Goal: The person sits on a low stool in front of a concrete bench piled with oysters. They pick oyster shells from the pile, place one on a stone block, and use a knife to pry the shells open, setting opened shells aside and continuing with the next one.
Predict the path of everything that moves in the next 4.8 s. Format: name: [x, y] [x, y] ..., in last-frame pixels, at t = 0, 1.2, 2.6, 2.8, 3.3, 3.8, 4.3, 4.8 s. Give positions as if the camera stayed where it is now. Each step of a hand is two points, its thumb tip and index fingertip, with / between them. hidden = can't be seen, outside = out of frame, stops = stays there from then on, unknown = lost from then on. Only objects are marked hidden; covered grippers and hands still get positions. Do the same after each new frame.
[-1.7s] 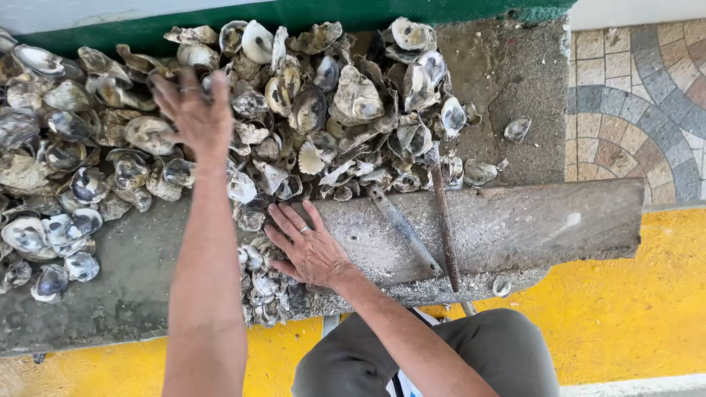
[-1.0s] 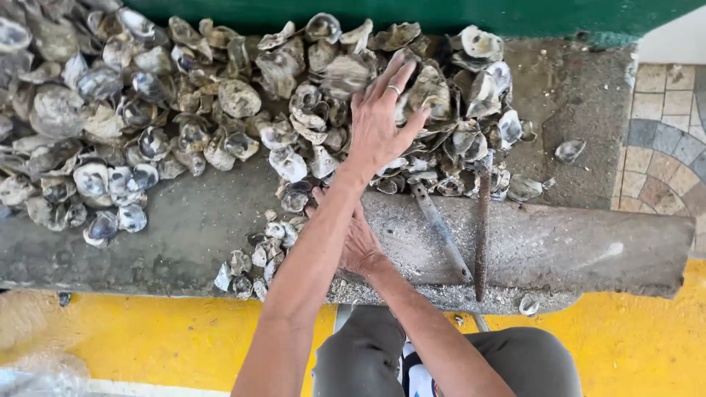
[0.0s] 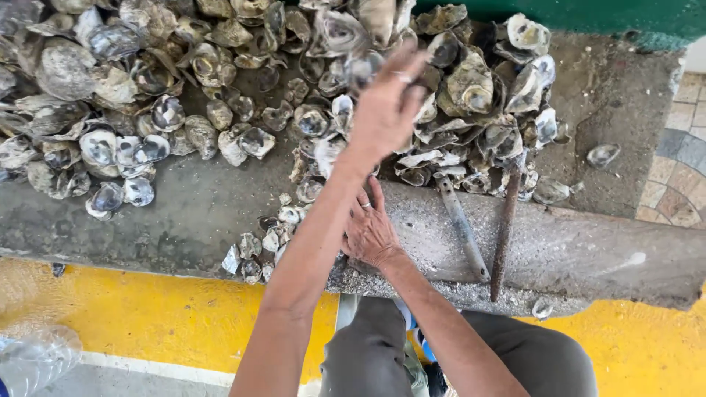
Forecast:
handful of oyster shells: hidden hidden [169, 89] [193, 91] [311, 74] [466, 52] hidden hidden
left hand: [419, 92]/[431, 54] [264, 72]/[243, 50] [143, 102]/[88, 58] [165, 106]/[127, 59] [290, 109]/[252, 43] [428, 124]/[411, 64] [150, 212]/[98, 236] [190, 161]/[174, 149]
right hand: [337, 231]/[332, 199] [335, 227]/[330, 201] [228, 111]/[169, 27] [259, 117]/[212, 53] [333, 125]/[325, 57] [510, 87]/[491, 53] [261, 241]/[194, 187] [255, 189]/[228, 176]

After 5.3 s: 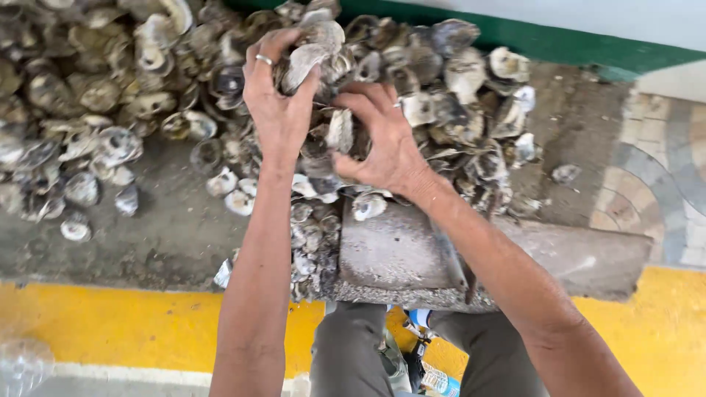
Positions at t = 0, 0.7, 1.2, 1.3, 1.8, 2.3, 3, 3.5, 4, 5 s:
flat grey metal knife: [450, 256] [450, 256] [450, 256] [450, 256] [455, 272] [452, 305] [424, 303] [388, 322] [384, 304] [404, 293]
handful of oyster shells: [322, 94] [525, 104] hidden hidden hidden hidden hidden hidden hidden hidden
left hand: [311, 69]/[294, 38] [534, 114]/[538, 45] [444, 155]/[448, 145] [409, 205]/[411, 198] [416, 347]/[421, 332] [399, 342]/[400, 322] [400, 335]/[401, 320] [399, 319]/[400, 313] [394, 311]/[397, 305] [403, 310]/[397, 289]
right hand: [340, 154]/[341, 97] [526, 149]/[516, 117] [478, 231]/[498, 221] [446, 249]/[471, 239] [453, 309]/[464, 295] [446, 335]/[450, 322] [420, 337]/[424, 328] [392, 364]/[397, 343] [421, 317]/[408, 315] [409, 331]/[402, 320]

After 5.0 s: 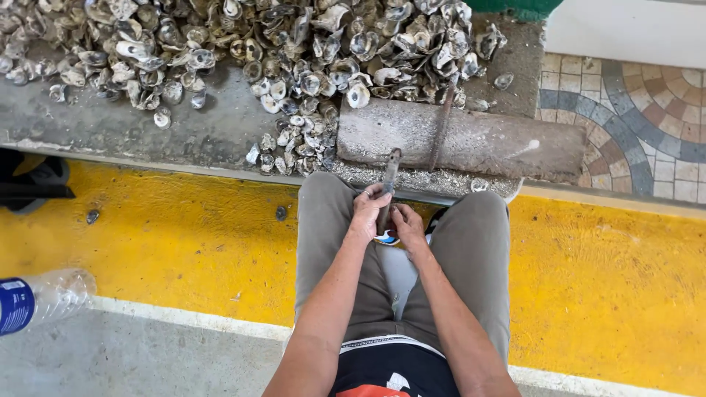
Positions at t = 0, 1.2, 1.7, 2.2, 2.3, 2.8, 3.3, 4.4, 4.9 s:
flat grey metal knife: [388, 183] [404, 177] [404, 175] [398, 174] [402, 179] [407, 178] [402, 179] [407, 174] [409, 179]
left hand: [388, 195]/[384, 184] [391, 191]/[393, 185] [393, 191]/[395, 191] [397, 194]/[398, 196] [392, 191]/[397, 193] [391, 195]/[395, 197] [393, 199]/[396, 199] [393, 201]/[396, 202] [365, 121]/[359, 115]
right hand: [394, 211]/[389, 208] [398, 203]/[394, 196] [402, 199]/[395, 195] [397, 201]/[391, 194] [400, 201]/[395, 197] [404, 199]/[398, 204] [403, 200]/[397, 205] [406, 202]/[403, 201] [395, 195]/[393, 202]

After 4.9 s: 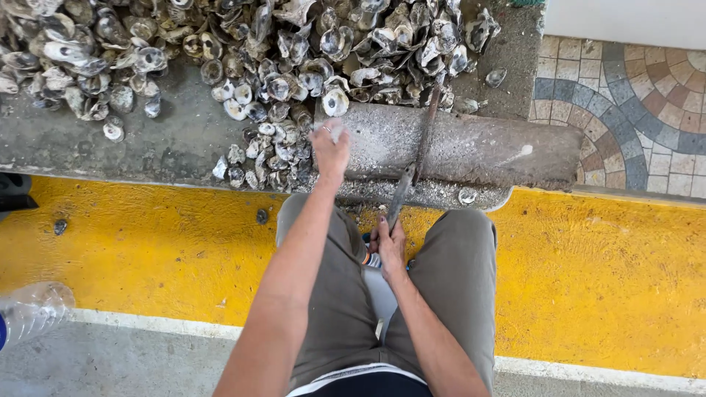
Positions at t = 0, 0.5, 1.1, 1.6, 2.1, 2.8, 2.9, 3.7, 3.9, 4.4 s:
flat grey metal knife: [397, 201] [398, 194] [397, 178] [368, 166] [360, 147] stops
rusty iron rod: [428, 130] [428, 130] [428, 130] [428, 130] [428, 130] [428, 130] [428, 130] [437, 134] [440, 131] [398, 132]
round white oyster shell: [335, 103] [348, 107] [367, 154] stops
left hand: [346, 131]/[339, 123] [351, 121]/[343, 120] [360, 160]/[357, 152] [378, 182]/[375, 181] [354, 150]/[350, 161] [351, 150]/[348, 154] stops
right hand: [382, 218]/[379, 224] [378, 213]/[378, 212] [401, 202]/[385, 201] [376, 212]/[378, 191] [396, 212]/[392, 204] [402, 205]/[399, 196] [413, 190]/[412, 180] [429, 166]/[429, 165] [441, 149]/[432, 153] [406, 182]/[415, 156]

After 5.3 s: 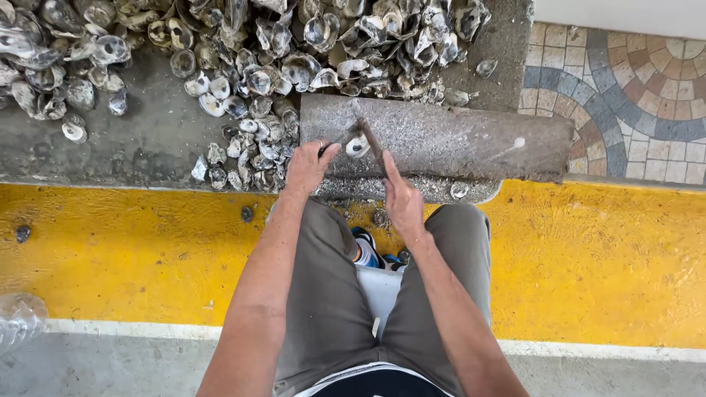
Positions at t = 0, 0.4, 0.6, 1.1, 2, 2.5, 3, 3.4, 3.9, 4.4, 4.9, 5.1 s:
flat grey metal knife: [342, 138] [340, 135] [349, 132] [356, 149] [415, 164] [399, 168] [399, 169] [388, 174] [381, 182] stops
rusty iron rod: [373, 146] [400, 135] [400, 135] [402, 146] stops
round white oyster shell: [357, 146] [356, 132] [362, 140] [372, 153] [366, 154] [349, 151] [341, 145] [340, 146] [229, 186] [240, 255] hidden hidden
left hand: [340, 146]/[331, 147] [334, 138]/[338, 153] [343, 139]/[349, 153] [362, 150]/[366, 152] [357, 153]/[350, 144] [343, 151]/[338, 145] [334, 147]/[327, 142] [331, 149]/[325, 140] [224, 198]/[213, 194] [234, 265]/[234, 261] outside [64, 88]/[68, 92]
right hand: [392, 177]/[395, 149] [412, 188]/[411, 149] [409, 184]/[413, 150] [379, 180]/[382, 171] [413, 191]/[407, 188] [403, 197]/[399, 190] [402, 196]/[398, 190] [395, 201]/[392, 196] [386, 207]/[388, 197] stops

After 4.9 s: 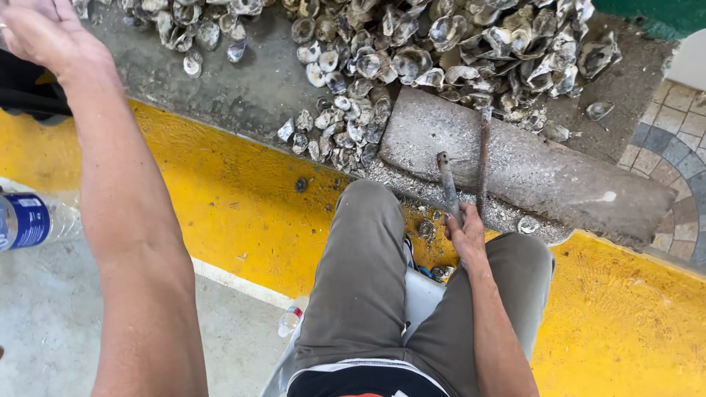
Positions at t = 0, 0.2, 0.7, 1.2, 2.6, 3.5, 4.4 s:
flat grey metal knife: [449, 190] [447, 189] [444, 187] [449, 186] [411, 174] [478, 193] [435, 143]
small grey oyster shell: hidden hidden hidden hidden [353, 108] [449, 143] [452, 141]
left hand: outside [216, 19]/[219, 23] [410, 72]/[424, 50] [421, 75]/[419, 76] [362, 113]/[357, 116] [437, 145]/[433, 146] [437, 152]/[430, 160]
right hand: [448, 218]/[453, 207] [445, 216]/[451, 206] [444, 215]/[452, 204] [445, 214]/[450, 206] [423, 197]/[423, 198] [471, 212]/[459, 207] [474, 209]/[495, 198]

